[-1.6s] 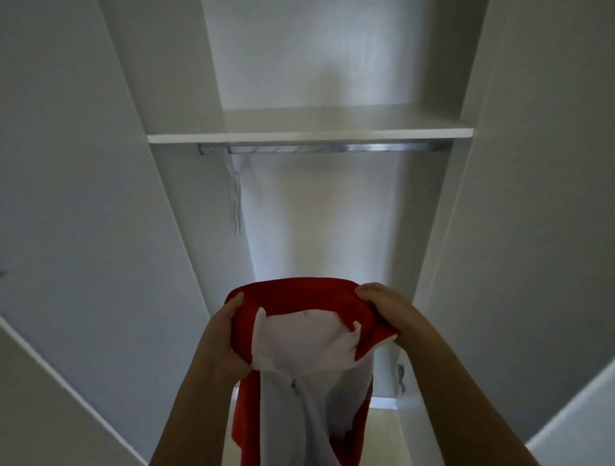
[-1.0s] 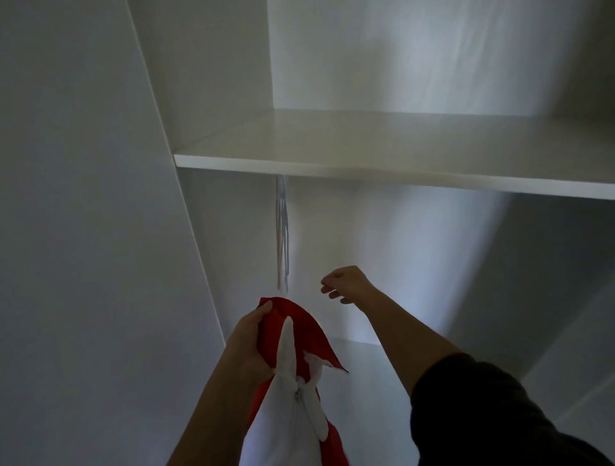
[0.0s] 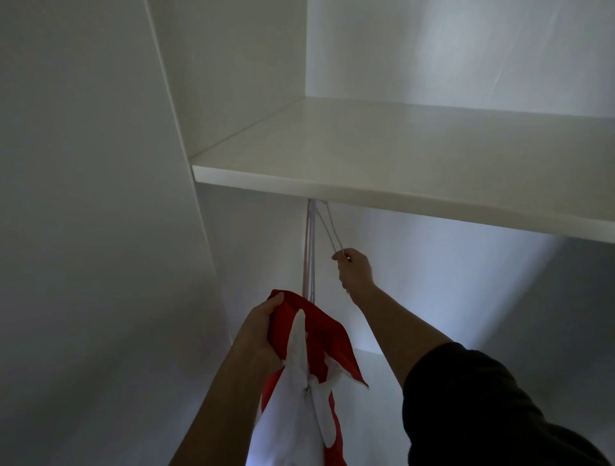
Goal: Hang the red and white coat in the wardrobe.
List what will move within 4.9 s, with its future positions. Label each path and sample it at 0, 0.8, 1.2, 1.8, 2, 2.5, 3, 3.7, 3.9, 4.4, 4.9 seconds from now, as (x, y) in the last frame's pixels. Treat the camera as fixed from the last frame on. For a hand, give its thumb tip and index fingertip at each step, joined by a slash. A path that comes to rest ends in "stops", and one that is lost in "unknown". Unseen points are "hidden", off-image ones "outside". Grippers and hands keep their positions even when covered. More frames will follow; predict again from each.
red and white coat: (301, 384) outside outside outside outside outside outside hidden outside outside (528, 339)
white wire hanger: (332, 235) (454, 312) outside hidden hidden outside outside hidden outside outside (585, 251)
left hand: (290, 298)/(298, 309) (372, 349)/(365, 354) outside outside outside outside unknown
right hand: (343, 257)/(333, 259) (469, 352)/(476, 380) outside unknown

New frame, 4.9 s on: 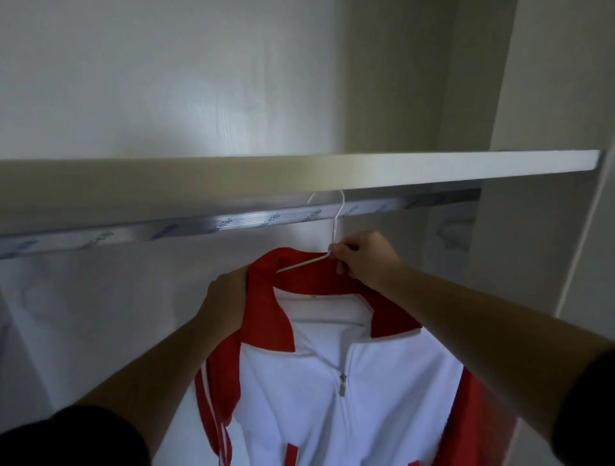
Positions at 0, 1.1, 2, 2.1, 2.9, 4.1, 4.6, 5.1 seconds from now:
red and white coat: (336, 370) (326, 393) (328, 378) (326, 379) (342, 378) (312, 393) (337, 357) (360, 373)
white wire hanger: (332, 250) (319, 258) (319, 258) (319, 258) (319, 258) (319, 258) (312, 249) (322, 249)
left hand: (247, 290)/(250, 280) (259, 291)/(258, 284) (266, 293)/(264, 296) (260, 294)/(260, 294) (353, 429)/(340, 435) (292, 416)/(284, 416) (300, 265)/(301, 276) (329, 262)/(337, 276)
right hand: (330, 242)/(332, 260) (342, 377)/(352, 384) (347, 358)/(346, 362) (349, 371)/(345, 380) (350, 405)/(361, 425) (369, 306)/(358, 310) (395, 322)/(390, 327) (385, 350)/(378, 377)

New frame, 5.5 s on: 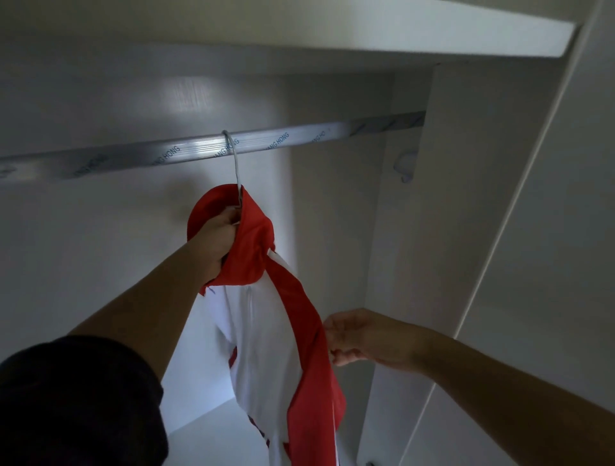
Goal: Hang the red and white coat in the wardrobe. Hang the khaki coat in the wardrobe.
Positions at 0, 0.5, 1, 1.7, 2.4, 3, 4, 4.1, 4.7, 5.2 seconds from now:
red and white coat: (279, 336) (275, 335) (297, 331) (270, 324) (264, 319) (283, 344) hidden hidden hidden hidden
white wire hanger: (239, 200) (235, 197) (242, 183) (237, 177) (237, 177) (237, 177) hidden hidden hidden hidden
left hand: (246, 210)/(257, 223) (246, 213)/(247, 220) (250, 219)/(254, 211) (235, 221)/(229, 214) (203, 245)/(202, 256) (258, 253)/(243, 206) unknown
right hand: (318, 333)/(314, 343) (332, 343)/(332, 346) (372, 330)/(368, 333) (331, 282)/(327, 294) (337, 280)/(334, 286) (336, 314)/(330, 299) unknown

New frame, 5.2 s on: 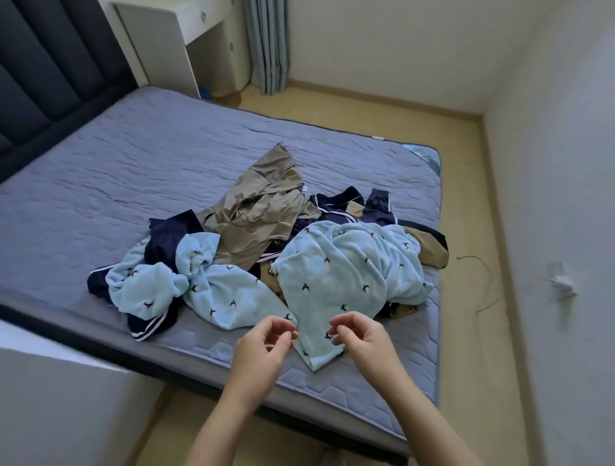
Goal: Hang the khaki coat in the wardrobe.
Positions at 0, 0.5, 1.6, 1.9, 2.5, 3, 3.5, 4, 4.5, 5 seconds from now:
khaki coat: (258, 207) (258, 207) (261, 214) (266, 218) (282, 212) (319, 189) (396, 236) (359, 204) (315, 154) (366, 120)
light blue fleece top: (346, 274) (346, 274) (350, 267) (546, 304) stops
left hand: (288, 335)/(296, 334) (270, 271)/(274, 272) (263, 240)/(264, 244) (273, 259)/(271, 263) (283, 244)/(286, 247) (330, 106)/(332, 134) (400, 84)/(413, 96) outside unknown
right hand: (340, 331)/(329, 328) (305, 275)/(312, 251) (295, 274)/(307, 252) (297, 271)/(300, 242) (326, 225)/(325, 224) (387, 94)/(395, 83) (457, 26)/outside (515, 86)/(496, 36) outside outside

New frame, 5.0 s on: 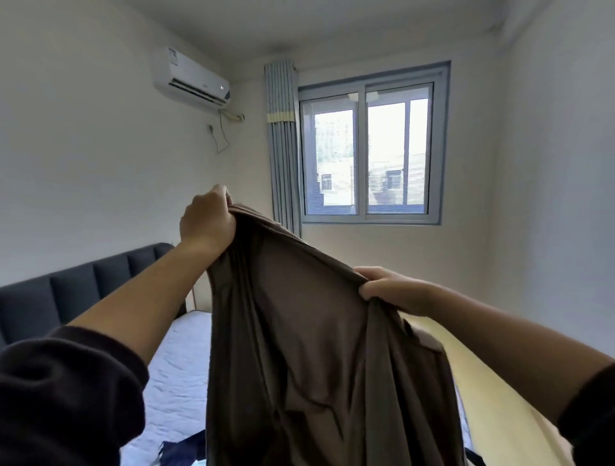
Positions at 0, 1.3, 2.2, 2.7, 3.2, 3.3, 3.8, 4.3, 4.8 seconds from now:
khaki coat: (322, 356) (302, 360) (330, 378) (325, 417) (325, 385) (325, 384) outside outside outside
left hand: (217, 208)/(225, 202) (176, 236)/(183, 235) (189, 256)/(196, 246) (219, 307)/(219, 314) (258, 277)/(273, 283) (277, 286)/(288, 288) outside outside outside
right hand: (363, 299)/(344, 296) (412, 269)/(403, 277) (450, 249)/(450, 255) (429, 312)/(421, 316) (384, 283)/(372, 280) (375, 296)/(366, 292) outside outside outside

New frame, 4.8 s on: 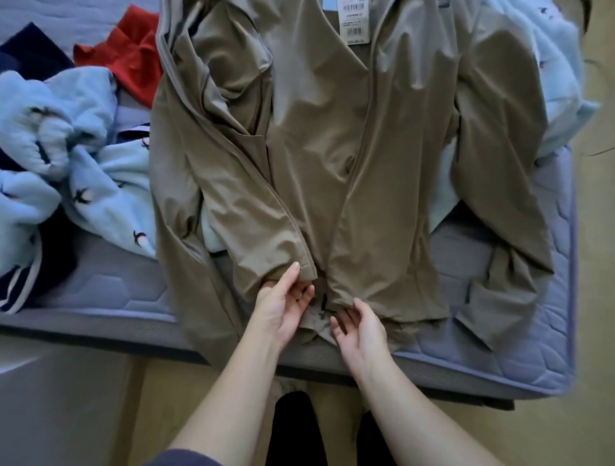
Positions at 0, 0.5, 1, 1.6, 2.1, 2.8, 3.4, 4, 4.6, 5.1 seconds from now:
khaki coat: (336, 163) (334, 163) (340, 166) (340, 174) (340, 178) (343, 179) (339, 158) (321, 150) (300, 120) (301, 98)
left hand: (303, 267)/(303, 267) (303, 275)/(301, 293) (320, 276)/(322, 291) (318, 274)/(318, 280) (319, 276)/(322, 287) (333, 285)/(319, 299) (326, 298)/(314, 323) (312, 313)/(298, 337) (276, 288)/(217, 256) (255, 274)/(254, 285)
right hand: (347, 298)/(348, 298) (327, 298)/(327, 293) (353, 298)/(324, 288) (353, 308)/(333, 294) (348, 298)/(338, 292) (346, 279)/(342, 281) (350, 305)/(343, 329) (367, 339)/(362, 329) (331, 228)/(337, 239) (343, 149)/(348, 162)

